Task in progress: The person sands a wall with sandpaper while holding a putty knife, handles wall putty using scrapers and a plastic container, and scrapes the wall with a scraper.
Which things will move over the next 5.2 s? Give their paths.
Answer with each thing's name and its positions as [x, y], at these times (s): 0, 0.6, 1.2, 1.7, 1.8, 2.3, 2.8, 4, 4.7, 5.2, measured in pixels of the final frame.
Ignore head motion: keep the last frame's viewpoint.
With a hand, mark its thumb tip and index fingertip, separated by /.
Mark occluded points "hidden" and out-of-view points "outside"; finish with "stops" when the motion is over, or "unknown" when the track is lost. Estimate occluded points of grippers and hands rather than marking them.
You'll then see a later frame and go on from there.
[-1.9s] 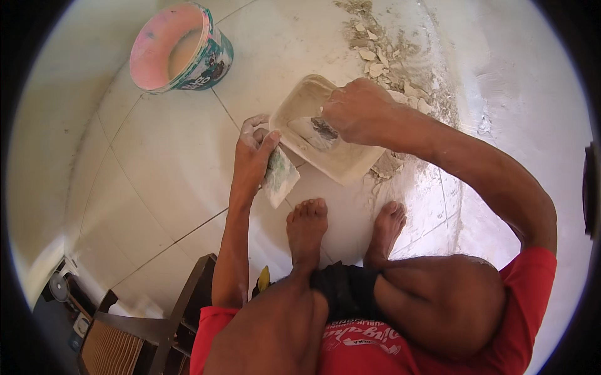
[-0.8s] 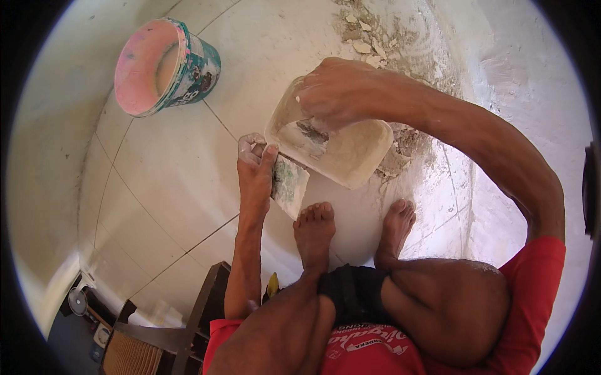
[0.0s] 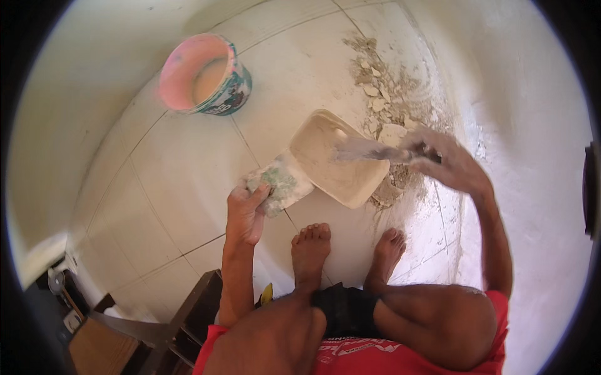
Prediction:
putty knife with dark handle: [385, 153] [429, 163] [422, 181] [421, 168] [419, 170] [443, 159] [448, 139] [451, 164] [425, 178] [419, 163]
flat rectangular metal scraper: [281, 184] [321, 157] [319, 153] [348, 157] [352, 158] [350, 158] [381, 164] stops
left hand: [267, 181]/[263, 169] [299, 176]/[296, 165] [298, 174]/[285, 146] [335, 171]/[333, 143] [337, 171]/[334, 143] [341, 172]/[334, 144] [372, 177]/[365, 150] [375, 177]/[370, 154] [373, 168]/[370, 146] [369, 175]/[360, 145]
right hand: [408, 164]/[405, 153] [429, 189]/[430, 166] [421, 197]/[424, 175] [424, 187]/[429, 169] [422, 188]/[427, 171] [440, 186]/[440, 168] [426, 169]/[443, 141] [441, 178]/[444, 174] [429, 189]/[433, 168] [423, 178]/[429, 156]

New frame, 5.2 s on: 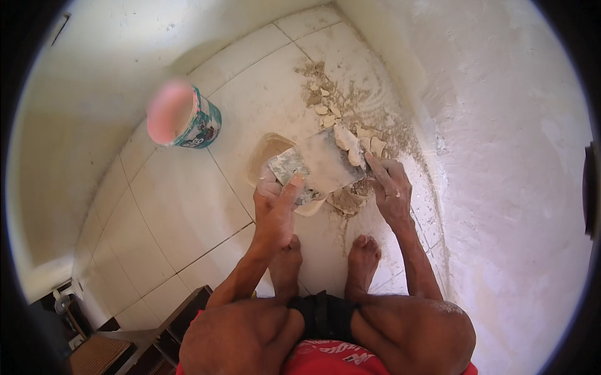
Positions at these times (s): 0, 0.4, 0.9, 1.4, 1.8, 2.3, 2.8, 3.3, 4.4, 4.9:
putty knife with dark handle: [367, 165] [362, 167] [367, 163] [361, 199] [376, 202] [416, 184] [432, 172] [444, 180] [434, 182] [395, 192]
flat rectangular metal scraper: [316, 167] [312, 173] [341, 179] [304, 162] [314, 156] [308, 238] [314, 251] [314, 250] [316, 247] [317, 210]
left hand: [299, 177]/[294, 155] [300, 180]/[302, 163] [332, 194]/[334, 178] [309, 165]/[303, 156] [294, 163]/[298, 155] [303, 241]/[297, 234] [310, 258]/[305, 250] [306, 255]/[298, 245] [310, 254]/[302, 242] [304, 219]/[301, 207]
right hand: [376, 179]/[374, 156] [371, 186]/[368, 175] [364, 193]/[361, 178] [384, 215]/[370, 202] [392, 220]/[376, 202] [415, 191]/[407, 184] [433, 179]/[421, 174] [446, 190]/[433, 184] [436, 191]/[422, 187] [396, 214]/[402, 194]

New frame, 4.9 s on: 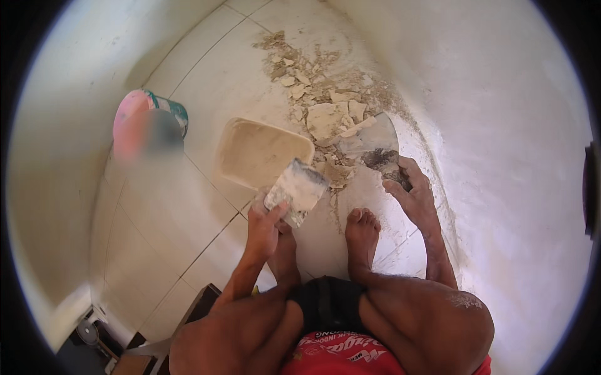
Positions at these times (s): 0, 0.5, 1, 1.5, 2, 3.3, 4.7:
putty knife with dark handle: [379, 159] [372, 147] [391, 163] [415, 122] [437, 148] [370, 165] [286, 182]
flat rectangular metal scraper: [297, 191] [287, 172] [286, 183] [307, 223] [312, 227] [263, 215] [236, 169]
beige rectangular plastic container: [266, 156] [266, 156] [266, 156] [266, 156] [266, 156] [266, 156] [266, 184]
left hand: [284, 204]/[280, 191] [274, 189]/[262, 172] [272, 193]/[272, 185] [301, 231]/[299, 220] [305, 235]/[300, 225] [242, 220]/[237, 208] [223, 171]/[223, 170]
right hand: [384, 183]/[388, 160] [390, 170]/[383, 152] [401, 192]/[383, 176] [416, 136]/[404, 130] [437, 161]/[421, 154] [390, 187]/[390, 157] [313, 186]/[295, 171]

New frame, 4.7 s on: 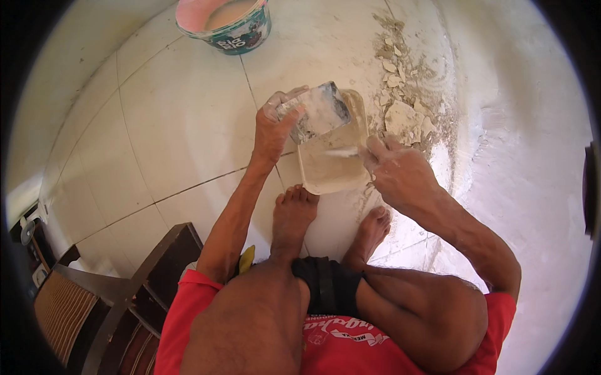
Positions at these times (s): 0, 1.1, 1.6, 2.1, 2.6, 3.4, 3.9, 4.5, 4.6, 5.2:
putty knife with dark handle: [357, 152] [365, 175] [404, 146] [404, 128] [403, 136] [417, 176] [461, 146] [484, 137] [484, 133] [502, 136]
flat rectangular metal scraper: [315, 112] [293, 98] [336, 126] [346, 142] [359, 132] [354, 128] [329, 162] [347, 179] stops
left hand: [299, 105]/[297, 104] [272, 99]/[273, 93] [318, 116]/[315, 105] [321, 139]/[307, 125] [344, 126]/[341, 109] [334, 135]/[334, 133] [312, 164]/[302, 154] [334, 178]/[325, 163] stops
right hand: [383, 171]/[372, 148] [398, 203]/[388, 179] [423, 168]/[431, 148] [418, 155]/[424, 138] [403, 162]/[411, 141] [433, 206]/[420, 178] [457, 150]/[446, 153] [481, 136]/[469, 140] [481, 132]/[469, 135] [501, 140]/[489, 136]

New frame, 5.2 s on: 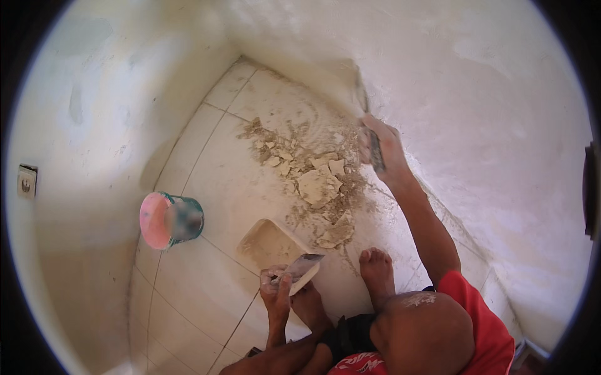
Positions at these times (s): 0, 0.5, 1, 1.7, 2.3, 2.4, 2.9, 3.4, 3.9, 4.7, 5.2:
putty knife with dark handle: [366, 112] [352, 96] [357, 91] [353, 79] [426, 156] [392, 167] [385, 133] [394, 164] [417, 173] [385, 146] [406, 148]
left hand: [287, 275]/[279, 270] [291, 276]/[284, 272] [292, 276]/[285, 274] [294, 277]/[287, 273] [292, 276]/[285, 271] [293, 276]/[286, 271] [292, 275]/[285, 272] [292, 275]/[284, 271] [293, 278]/[284, 273] [298, 276]/[292, 273] [293, 278]/[286, 276]
right hand: [368, 118]/[359, 128] [351, 102]/[342, 113] [360, 102]/[349, 111] [358, 87]/[347, 100] [427, 166]/[409, 172] [395, 175]/[382, 181] [392, 141]/[379, 152] [405, 170]/[389, 179] [422, 180]/[408, 186] [394, 165]/[400, 163] [411, 170]/[416, 169]

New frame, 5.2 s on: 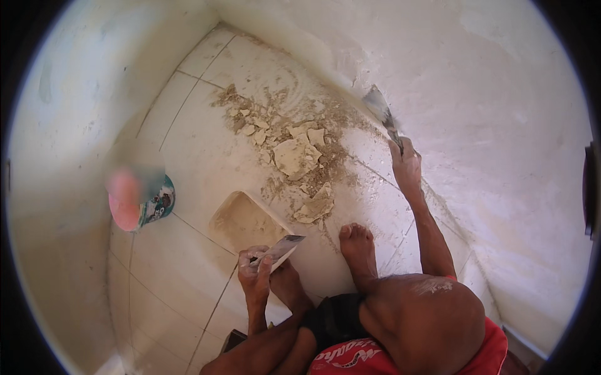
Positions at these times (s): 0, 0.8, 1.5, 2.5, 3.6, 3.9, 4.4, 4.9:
putty knife with dark handle: [388, 120] [367, 103] [360, 137] [304, 183] [261, 213] [282, 226] [288, 233] [293, 188]
flat rectangular metal scraper: [280, 250] [278, 248] [282, 248] [199, 234] [201, 198] [200, 203] [200, 203] [197, 225]
left hand: [268, 256]/[260, 254] [267, 254]/[260, 253] [269, 253]/[261, 252] [191, 248]/[188, 242] [189, 215]/[196, 208] [189, 217]/[201, 214] [188, 215]/[199, 212] [186, 235]/[184, 233]
right hand: [392, 143]/[398, 142] [372, 127]/[373, 138] [368, 158]/[363, 162] [322, 203]/[321, 182] [284, 224]/[288, 226] [310, 233]/[300, 227] [312, 235]/[297, 218] [314, 206]/[303, 181]

